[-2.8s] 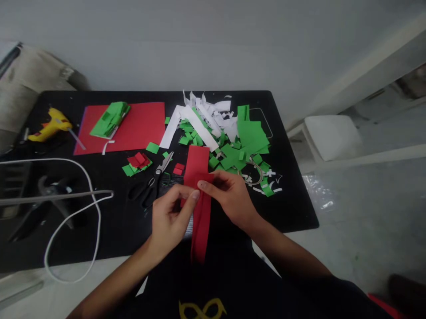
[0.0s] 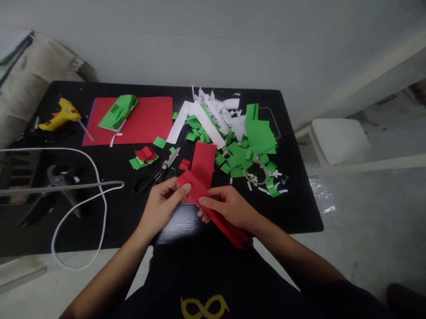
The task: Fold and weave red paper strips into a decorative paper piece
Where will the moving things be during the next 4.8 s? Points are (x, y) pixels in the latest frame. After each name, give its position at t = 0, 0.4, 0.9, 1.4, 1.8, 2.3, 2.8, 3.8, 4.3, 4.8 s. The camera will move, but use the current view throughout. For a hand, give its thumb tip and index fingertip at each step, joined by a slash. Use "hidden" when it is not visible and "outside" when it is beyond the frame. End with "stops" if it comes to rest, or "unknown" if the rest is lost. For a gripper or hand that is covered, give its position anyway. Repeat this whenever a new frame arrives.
long folded red paper strip: (208, 207) (198, 197) (194, 193) (194, 190) (193, 189) (181, 185) (172, 189) (198, 204) (196, 209) (190, 210)
left hand: (189, 185)/(185, 200) (179, 180)/(175, 197) (201, 196)/(193, 212) (202, 195)/(199, 204) (199, 194)/(198, 205) (199, 191)/(197, 205) (196, 203)/(198, 196) (204, 184)/(203, 186) (197, 179)/(197, 185) (194, 178)/(193, 185)
right hand: (197, 199)/(199, 209) (201, 206)/(205, 217) (201, 207)/(204, 215) (207, 206)/(211, 214) (206, 207)/(210, 211) (203, 204)/(208, 210) (217, 176)/(222, 165) (203, 173)/(209, 168) (202, 177)/(202, 172) (201, 180)/(202, 175)

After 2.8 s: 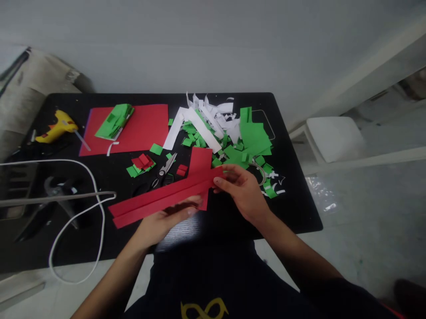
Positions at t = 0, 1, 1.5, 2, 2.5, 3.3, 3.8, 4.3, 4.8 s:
long folded red paper strip: (169, 196) (194, 211) (193, 215) (187, 217) (185, 221) (182, 226) stops
left hand: (193, 209)/(196, 201) (200, 190)/(200, 192) (192, 185)/(193, 191) (190, 185)/(190, 191) (191, 186)/(191, 193) (191, 186)/(192, 192) (192, 187)/(193, 194) stops
right hand: (213, 181)/(218, 169) (198, 179)/(204, 173) (197, 183)/(197, 178) (196, 186)/(197, 181) (194, 190)/(198, 182) (194, 196)/(198, 186) (196, 197)/(197, 188) (196, 195)/(199, 188) (198, 195)/(201, 188)

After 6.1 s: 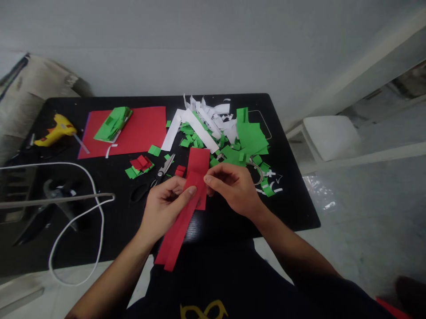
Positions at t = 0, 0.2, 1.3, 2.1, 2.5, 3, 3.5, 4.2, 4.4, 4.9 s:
long folded red paper strip: (181, 221) (182, 219) (186, 209) (189, 203) (192, 198) (197, 188) (197, 187) (199, 191) (198, 192) (198, 194)
left hand: (195, 187)/(197, 194) (195, 187)/(197, 193) (196, 190)/(195, 198) (197, 190)/(195, 198) (197, 190)/(196, 198) (198, 193)/(194, 199) (197, 192)/(196, 198) (196, 196)/(196, 202) (197, 197)/(196, 203) (198, 199)/(196, 206)
right hand: (200, 179)/(206, 181) (200, 180)/(205, 182) (199, 178)/(205, 181) (197, 181)/(205, 185) (196, 186)/(202, 191) (200, 180)/(207, 185) (196, 187)/(201, 190) (207, 173)/(211, 175) (212, 167)/(216, 169) (213, 169)/(218, 166)

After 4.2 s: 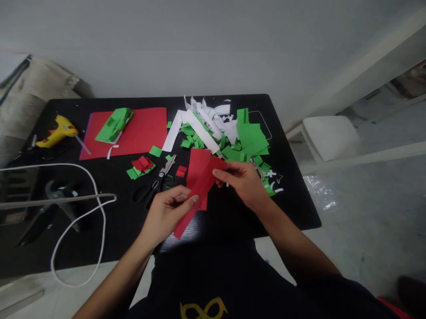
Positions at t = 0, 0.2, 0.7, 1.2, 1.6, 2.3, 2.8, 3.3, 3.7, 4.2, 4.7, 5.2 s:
long folded red paper strip: (200, 191) (200, 192) (199, 195) (200, 190) (198, 187) (200, 186) (200, 191) (211, 181) (204, 185) (203, 198) (202, 193) (202, 193)
left hand: (198, 196)/(197, 202) (198, 197)/(198, 203) (199, 199)/(198, 206) (199, 195)/(198, 202) (199, 193)/(196, 200) (198, 194)/(195, 202) (200, 197)/(196, 204) (191, 202)/(189, 209) (173, 197)/(174, 199) (189, 202)/(187, 194) (193, 212)/(196, 198) (193, 217)/(199, 200)
right hand: (209, 173)/(213, 175) (214, 167)/(217, 169) (215, 169)/(219, 166) (197, 184)/(204, 186) (195, 193)/(201, 195) (201, 181)/(206, 182) (199, 186)/(205, 187) (219, 169)/(224, 173) (225, 179)/(228, 179) (222, 184)/(225, 174) (199, 219)/(196, 203) (201, 218)/(195, 204)

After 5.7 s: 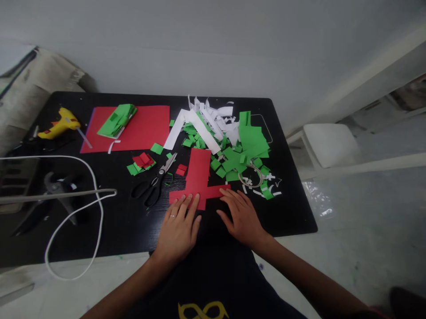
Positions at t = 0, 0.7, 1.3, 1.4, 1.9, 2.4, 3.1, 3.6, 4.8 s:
left hand: (197, 215)/(198, 195) (201, 214)/(199, 195) (181, 216)/(176, 197) (181, 216)/(176, 197) (191, 205)/(194, 192) (189, 211)/(187, 195) (179, 198)/(179, 187) (183, 195)/(188, 184) (189, 200)/(188, 202)
right hand: (220, 209)/(218, 199) (205, 215)/(201, 198) (207, 213)/(201, 198) (207, 213)/(201, 198) (205, 203)/(200, 200) (208, 203)/(202, 199) (209, 197)/(204, 190) (209, 197)/(204, 186) (219, 201)/(217, 205)

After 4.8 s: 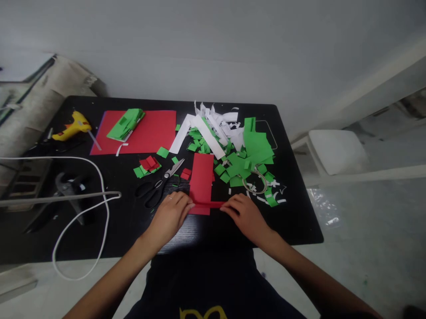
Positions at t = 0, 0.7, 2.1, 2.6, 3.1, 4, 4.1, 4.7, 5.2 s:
long folded red paper strip: (206, 205) (207, 207) (212, 204) (211, 198) (207, 198) (196, 227) (196, 227) stops
left hand: (193, 204)/(192, 206) (201, 215)/(200, 200) (213, 213)/(213, 212) (209, 205)/(209, 207) (207, 201)/(205, 198) (204, 193)/(204, 198) (203, 193)/(203, 197) stops
right hand: (223, 206)/(221, 210) (230, 208)/(226, 209) (215, 207)/(216, 202) (214, 197)/(218, 190) (208, 193)/(211, 188) (203, 186)/(207, 179) stops

